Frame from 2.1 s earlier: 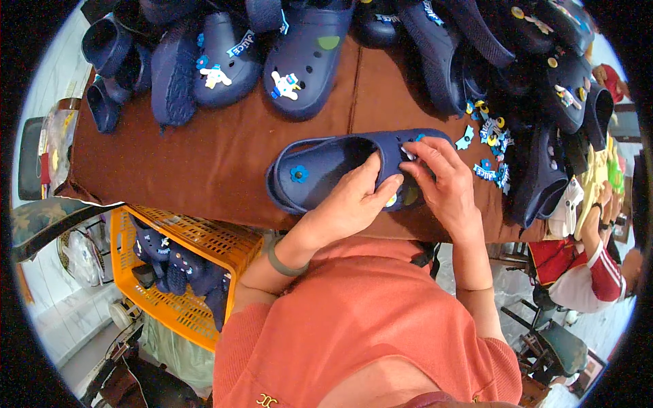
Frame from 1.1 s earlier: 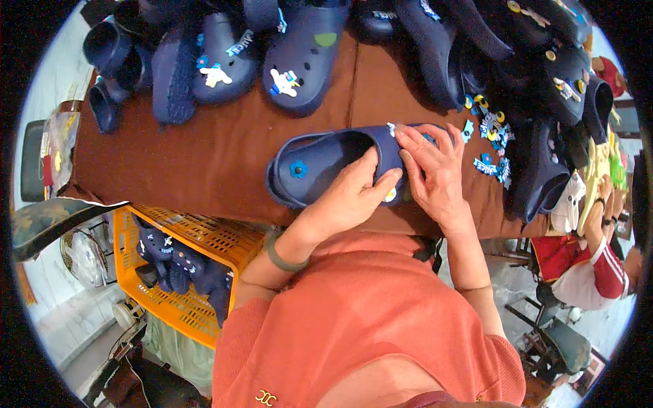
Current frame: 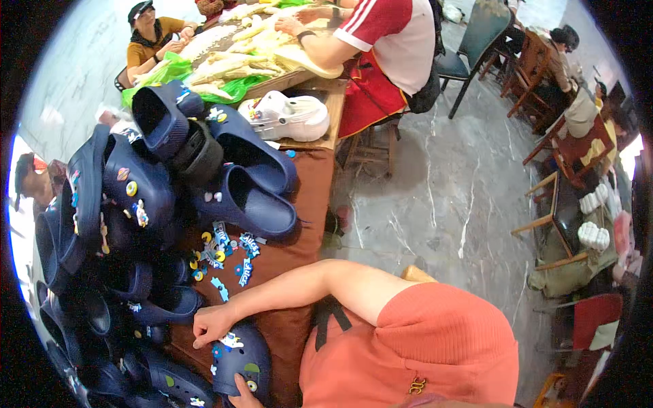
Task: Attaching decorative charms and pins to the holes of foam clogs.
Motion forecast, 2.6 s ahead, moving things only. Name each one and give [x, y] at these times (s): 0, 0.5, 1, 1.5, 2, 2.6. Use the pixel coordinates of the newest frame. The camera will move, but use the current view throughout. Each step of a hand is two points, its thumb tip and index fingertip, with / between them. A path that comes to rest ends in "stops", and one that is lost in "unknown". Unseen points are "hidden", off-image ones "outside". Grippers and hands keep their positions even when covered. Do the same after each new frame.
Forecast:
navy clog with heel strap: [241, 369] [240, 369] hidden outside outside hidden
left hand: [239, 375]/[240, 373] [231, 388]/[225, 381] unknown
right hand: [197, 348]/[210, 341] [190, 331]/[208, 340] [200, 339]/[217, 341] [206, 338]/[220, 338] [211, 340]/[221, 338] [219, 335]/[225, 332]

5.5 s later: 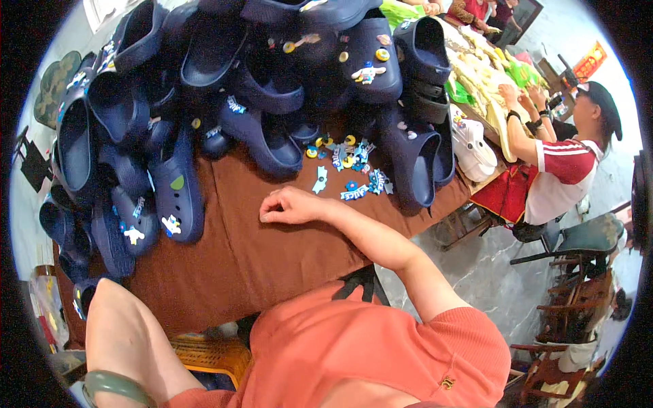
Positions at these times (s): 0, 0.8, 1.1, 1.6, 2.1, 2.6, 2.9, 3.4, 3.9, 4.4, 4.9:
navy foam clog: [58, 222] [58, 222] [58, 222] [58, 222] [58, 222] [58, 222] [63, 232] [84, 224] [232, 247] [235, 237] [234, 236]
blue Alice banner charm: hidden hidden hidden hidden hidden hidden hidden [59, 142] [266, 212] [282, 206] hidden
yellow ring charm: hidden hidden hidden hidden hidden hidden hidden [52, 170] [246, 216] [260, 204] [260, 204]
blue flower charm: hidden hidden hidden hidden hidden hidden hidden [50, 209] [220, 229] [236, 212] [236, 216]
blue flower charm: hidden hidden hidden hidden hidden hidden hidden [79, 171] [264, 257] [271, 246] [271, 247]
pink and white charm: hidden hidden hidden hidden hidden hidden hidden [74, 207] [245, 271] [253, 257] [253, 258]
right hand: [265, 222]/[265, 217] [271, 223]/[271, 219] [271, 223]/[271, 218] [271, 225]/[270, 219] [275, 220]/[272, 215] [277, 212]/[276, 209] [277, 212]/[276, 208] [268, 205]/[267, 205] [269, 215]/[257, 185] [287, 231]/[265, 194] [271, 206]/[276, 199]

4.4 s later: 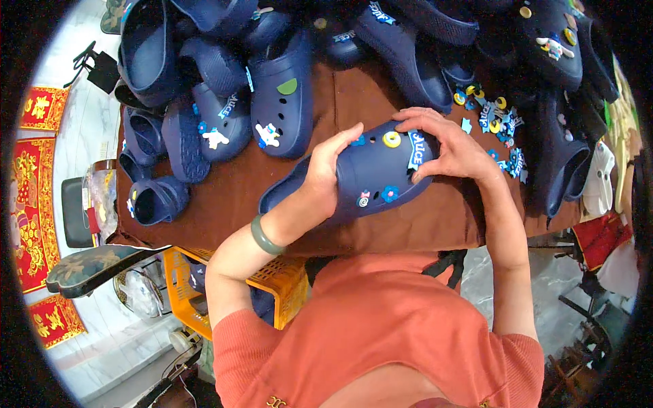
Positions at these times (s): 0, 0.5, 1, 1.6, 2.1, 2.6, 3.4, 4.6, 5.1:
navy foam clog: [357, 175] [355, 172] [388, 172] [370, 170] [362, 183] [359, 185] [375, 184] [380, 190] [382, 190]
blue Alice banner charm: [416, 150] hidden hidden [406, 154] [444, 108] [431, 152] [431, 145] [415, 163] [415, 165]
yellow ring charm: [392, 139] [390, 138] [397, 150] [386, 137] [405, 158] [407, 155] [419, 140] hidden hidden
blue flower charm: [358, 140] [357, 144] [356, 148] [348, 140] [371, 154] [377, 150] [394, 147] hidden [399, 149]
blue flower charm: [390, 193] [389, 194] [387, 205] [383, 194] [395, 213] [400, 210] [414, 207] [415, 214] [414, 216]
pink and white charm: [364, 199] [363, 200] [359, 208] [355, 200] [369, 215] [376, 213] [390, 210] [390, 213] [390, 216]
left hand: [357, 124]/[377, 138] [349, 131]/[375, 141] [348, 155]/[371, 158] [337, 145]/[353, 147] [371, 161]/[393, 166] [383, 155]/[406, 160] [396, 153]/[412, 157] [406, 148]/[422, 161] [388, 127]/[422, 162]
right hand: [411, 180]/[399, 128] [402, 145]/[413, 139] [394, 160]/[415, 159] [397, 163]/[392, 121] [432, 114]/[430, 122] [419, 177]/[412, 138] [415, 146]/[420, 137] [390, 148]/[405, 147] [391, 159]/[399, 143]

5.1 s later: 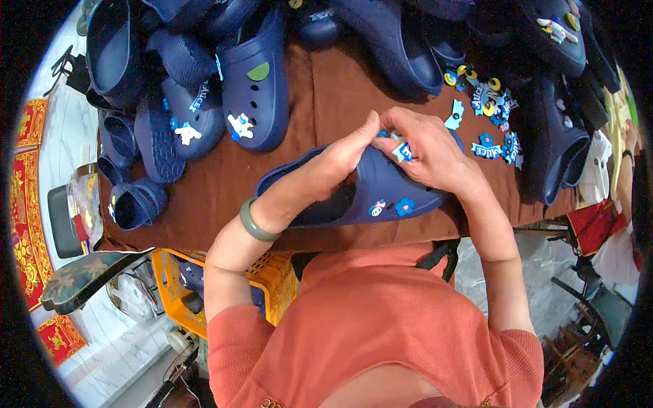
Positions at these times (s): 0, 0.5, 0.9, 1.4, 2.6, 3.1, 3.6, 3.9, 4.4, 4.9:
navy foam clog: [367, 184] [363, 177] [354, 159] stops
blue Alice banner charm: [403, 152] [462, 123] [474, 109] [423, 172] [420, 174] [488, 118] [436, 164] [393, 199] [379, 203] [436, 138]
yellow ring charm: hidden [430, 122] hidden hidden hidden hidden [462, 157] stops
blue flower charm: [386, 135] [423, 106] hidden hidden hidden hidden hidden hidden hidden hidden
blue flower charm: [404, 207] [405, 201] [400, 177] [402, 177] hidden hidden hidden hidden hidden hidden
pink and white charm: [377, 208] [377, 202] [372, 182] [376, 181] [373, 181] [375, 181] [373, 184] hidden hidden hidden
left hand: [372, 110]/[411, 148] [368, 108]/[401, 147] [343, 84]/[388, 117] [355, 89]/[395, 125] [363, 97]/[393, 123] [363, 93]/[394, 124] [361, 92]/[395, 124] [359, 93]/[390, 121] [365, 100]/[390, 120] [365, 101]/[393, 124]
right hand: [376, 146]/[385, 127] [425, 94]/[406, 99] [453, 97]/[433, 89] [407, 197]/[411, 154] [403, 158]/[412, 153] [467, 107]/[467, 109] [378, 205]/[362, 172] [369, 195]/[357, 174] [362, 184]/[367, 170] [417, 118]/[412, 113]

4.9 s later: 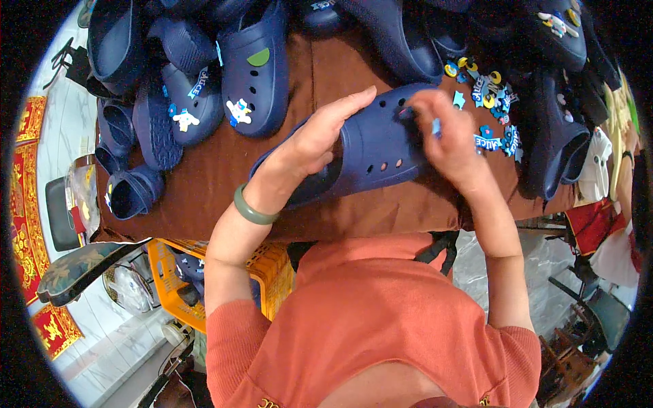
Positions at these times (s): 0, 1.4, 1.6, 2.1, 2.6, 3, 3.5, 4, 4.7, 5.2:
blue Alice banner charm: [436, 126] [451, 115] [448, 117] [435, 117] [430, 115] [430, 116] [431, 119] [431, 120] [439, 134] [437, 145]
yellow ring charm: [461, 148] [461, 148] [461, 148] [461, 148] [461, 148] [461, 148] [461, 148] [460, 132] [424, 98] [412, 109]
left hand: [365, 88]/[393, 113] [377, 89]/[406, 114] [379, 89]/[405, 112] [380, 93]/[406, 115] [379, 93]/[405, 113] [377, 93]/[403, 114] [370, 100]/[396, 112] [378, 96]/[400, 113] [385, 159]/[394, 157] [379, 159]/[395, 160]
right hand: [417, 107]/[412, 101] [444, 118]/[448, 104] [451, 126]/[448, 110] [443, 140]/[440, 116] [435, 140]/[432, 122] [442, 143]/[437, 126] [464, 142]/[465, 124] [456, 135]/[463, 119] [437, 105]/[428, 90] [434, 128]/[419, 106]

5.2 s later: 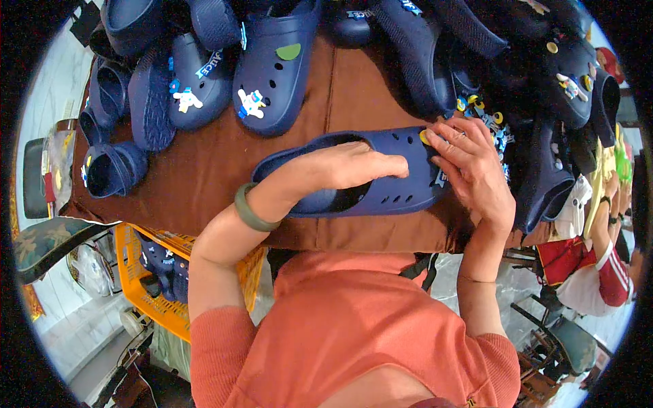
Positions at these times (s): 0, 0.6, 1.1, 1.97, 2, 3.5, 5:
blue Alice banner charm: [441, 173] [445, 180] [445, 178] [444, 179] [444, 178] [446, 181] [448, 185]
yellow ring charm: [425, 137] [432, 145] [432, 146] [429, 150] [429, 150] [426, 143] [427, 143]
right hand: [440, 157]/[432, 135] [433, 156]/[433, 136] [430, 155]/[439, 139] [432, 159]/[439, 145] [431, 159]/[438, 145] [428, 150]/[429, 136] [430, 154]/[428, 137]

